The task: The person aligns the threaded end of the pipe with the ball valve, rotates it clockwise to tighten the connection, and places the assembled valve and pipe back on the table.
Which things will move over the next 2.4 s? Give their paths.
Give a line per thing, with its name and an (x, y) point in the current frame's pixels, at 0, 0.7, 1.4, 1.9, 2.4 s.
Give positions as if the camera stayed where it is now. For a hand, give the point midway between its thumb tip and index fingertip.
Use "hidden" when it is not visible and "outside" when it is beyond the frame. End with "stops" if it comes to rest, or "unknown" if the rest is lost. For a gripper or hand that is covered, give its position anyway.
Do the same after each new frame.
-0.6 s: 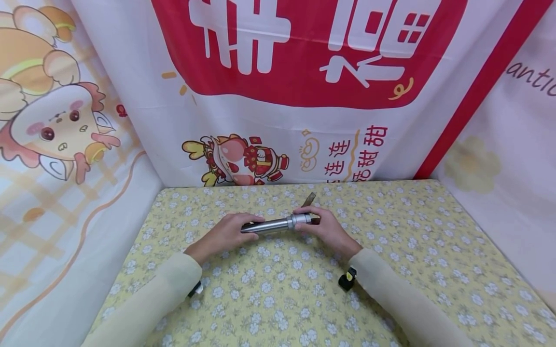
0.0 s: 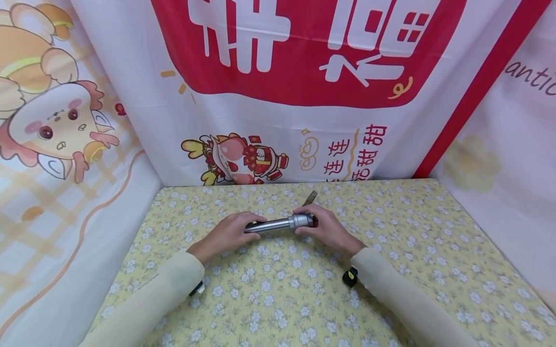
steel pipe with ball valve: (283, 223) (290, 228) (299, 222) (308, 217) (311, 214)
left hand: (260, 228) (269, 231) (276, 223) (286, 218) (289, 214)
right hand: (291, 221) (298, 226) (305, 223) (315, 217) (319, 213)

